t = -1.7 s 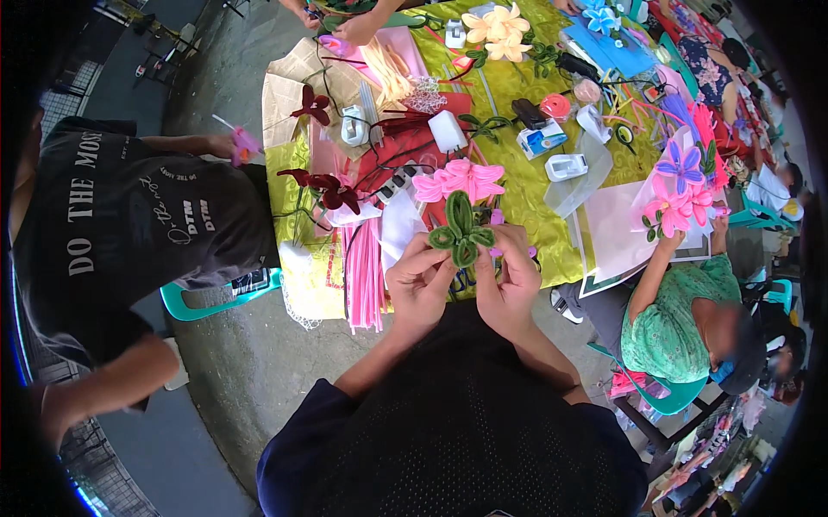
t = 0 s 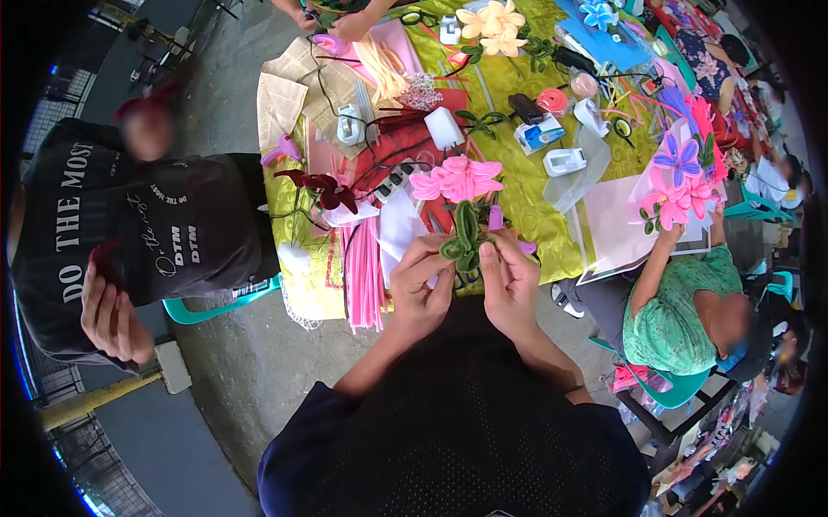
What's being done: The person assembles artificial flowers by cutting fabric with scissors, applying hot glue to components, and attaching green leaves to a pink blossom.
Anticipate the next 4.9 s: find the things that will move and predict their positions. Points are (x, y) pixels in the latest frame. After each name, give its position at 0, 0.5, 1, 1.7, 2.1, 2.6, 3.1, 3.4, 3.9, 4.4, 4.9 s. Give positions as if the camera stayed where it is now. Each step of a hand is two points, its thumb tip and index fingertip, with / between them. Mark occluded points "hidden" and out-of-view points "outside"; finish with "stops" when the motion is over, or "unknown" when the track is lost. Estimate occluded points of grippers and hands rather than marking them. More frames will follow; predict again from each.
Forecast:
green pipe-cleaner leaf sprig on wire stem: (466, 240) (468, 245) (466, 248) (462, 249) (457, 261) (437, 263) (333, 268) (299, 268) (307, 269) (324, 255) (322, 261)
purple hot glue gun: (499, 226) (499, 226) (499, 226) (499, 226) (499, 226) (499, 226) (499, 226) (499, 226) (511, 231) (566, 218) (556, 217)
left hand: (450, 264)/(458, 251) (451, 267)/(456, 255) (445, 271)/(452, 256) (453, 271)/(451, 255) (446, 268)/(441, 255) (425, 268)/(428, 257) (327, 285)/(331, 259) (296, 288)/(309, 264) (302, 291)/(308, 260) (322, 272)/(332, 266) (321, 276)/(323, 264)
right hand: (479, 251)/(477, 242) (483, 256)/(477, 252) (488, 262)/(478, 259) (482, 262)/(474, 256) (485, 273)/(474, 273) (576, 248)/(568, 271) (589, 233)/(580, 237) (543, 241)/(540, 244) (519, 248)/(524, 228) (556, 228)/(557, 224) (547, 237)/(552, 218)

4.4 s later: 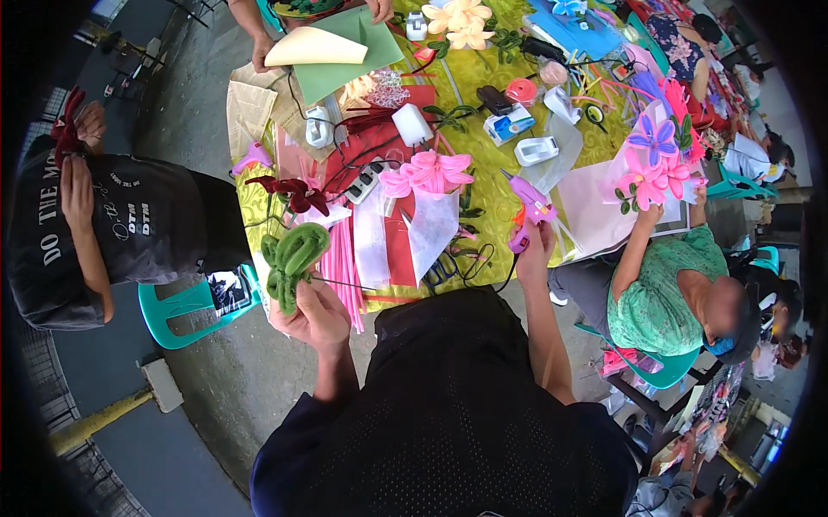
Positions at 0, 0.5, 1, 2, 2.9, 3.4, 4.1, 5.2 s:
green pipe-cleaner leaf sprig on wire stem: (292, 260) (291, 267) (293, 264) (289, 276) (328, 255) (419, 262) (352, 247) (473, 181)
purple hot glue gun: (532, 204) (524, 206) (523, 204) (507, 204) (499, 206) stops
left hand: (291, 277)/(301, 270) (291, 281)/(292, 269) (290, 287)/(290, 258) (288, 296)/(290, 271) (325, 272)/(321, 250) (403, 262)/(402, 250) (349, 261)/(345, 239) (457, 197)/(465, 193)
right hand: (530, 217)/(530, 213) (521, 227)/(524, 207) (513, 231)/(520, 204) (517, 194)/(519, 191) (468, 242)/(462, 236) (434, 268)/(426, 251) (469, 253)/(468, 244) (508, 212)/(504, 196)

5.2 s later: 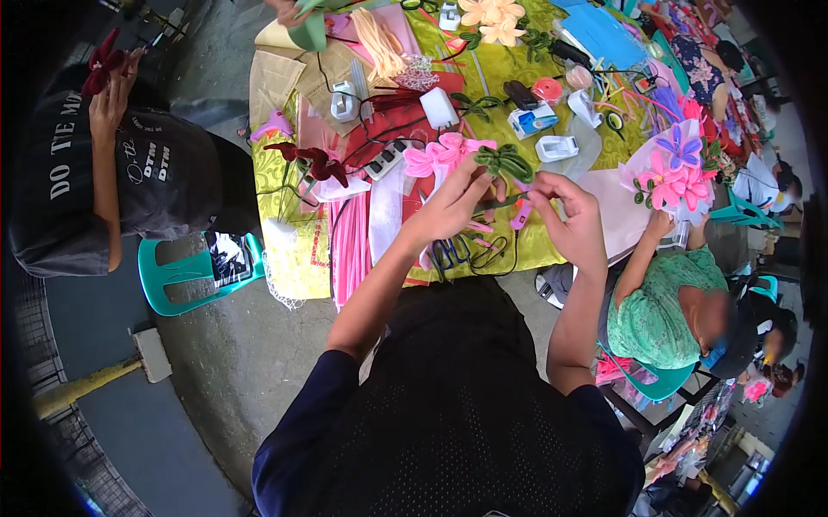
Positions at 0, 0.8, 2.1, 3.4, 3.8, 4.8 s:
green pipe-cleaner leaf sprig on wire stem: (503, 163) (411, 175) (468, 207) (489, 201) (488, 205) (494, 209)
left hand: (486, 176)/(494, 174) (394, 191)/(401, 184) (454, 224)/(465, 211) (462, 223)/(467, 216) (461, 216)/(467, 212) (463, 218)/(469, 207)
right hand: (534, 196)/(532, 180) (590, 194)/(590, 180) (496, 233)/(487, 214) (483, 226)/(487, 214) stops

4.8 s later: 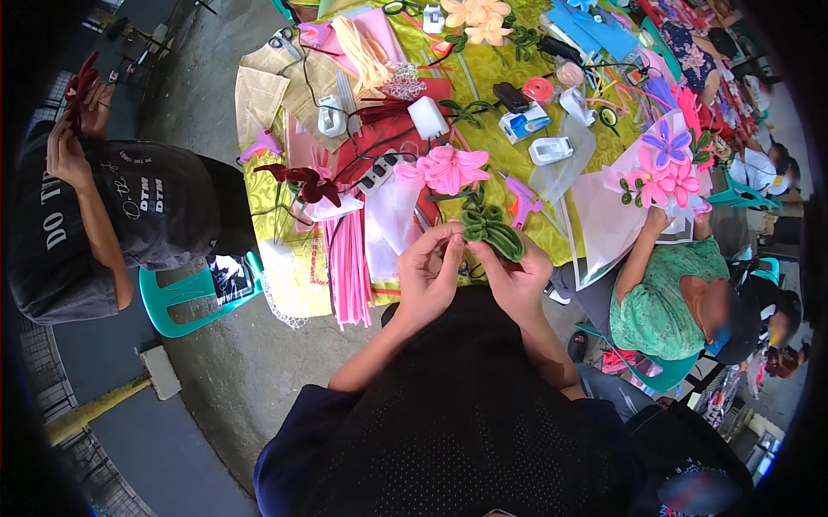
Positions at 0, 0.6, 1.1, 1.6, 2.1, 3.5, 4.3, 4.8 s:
green pipe-cleaner leaf sprig on wire stem: (489, 229) (489, 220) (493, 232) (484, 241) (477, 245) (477, 236) (478, 237) (478, 246)
left hand: (457, 239)/(463, 227) (447, 239)/(458, 237) (381, 254)/(393, 263) (293, 291)/(306, 308) (321, 326)/(323, 322) (365, 359)/(363, 347) (454, 248)/(454, 240) (453, 255)/(455, 244)
right hand: (479, 246)/(482, 232) (474, 241)/(472, 234) (478, 250)/(477, 239) (471, 258)/(471, 246) (466, 262)/(465, 251) (461, 256)/(458, 243) (466, 251)/(468, 241) (469, 260)/(471, 247)

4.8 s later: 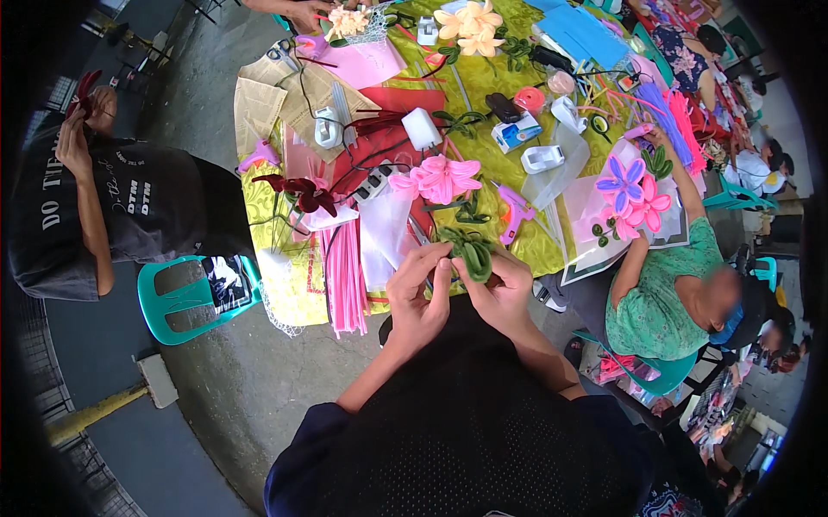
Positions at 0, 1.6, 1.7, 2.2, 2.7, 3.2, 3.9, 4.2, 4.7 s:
green pipe-cleaner leaf sprig on wire stem: (470, 251) (456, 243) (458, 237) (457, 236) (469, 241) (470, 240) (467, 246) (468, 239) (462, 249)

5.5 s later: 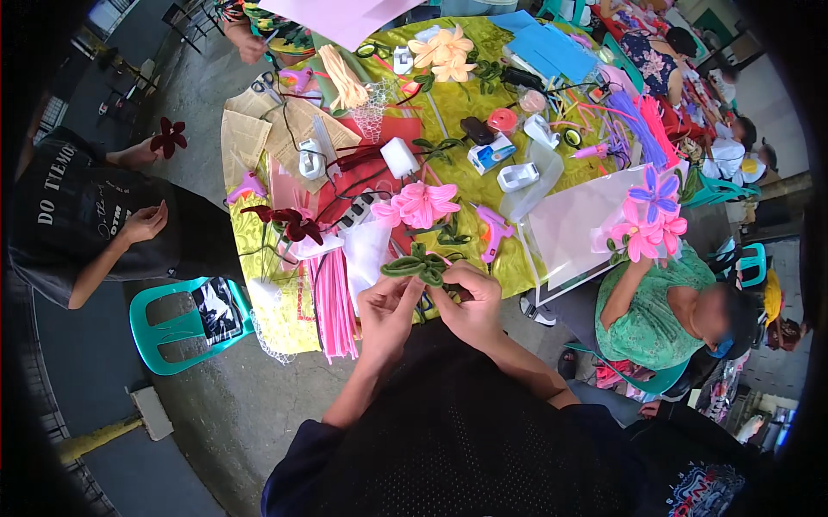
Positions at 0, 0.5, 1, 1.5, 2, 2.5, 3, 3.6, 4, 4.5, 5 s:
green floral tape: (454, 293) (459, 282) (465, 281) (463, 284) (460, 292) (465, 285) (457, 277) (464, 277) stops
left hand: (417, 282)/(420, 268) (412, 286)/(427, 273) (422, 293)/(429, 282) (427, 297)/(430, 278) (415, 291)/(420, 277) (420, 290)/(428, 277) (418, 285)/(426, 278) (425, 274)/(431, 263) (422, 274)/(427, 274) (424, 267)/(406, 249) (433, 276)/(410, 248)

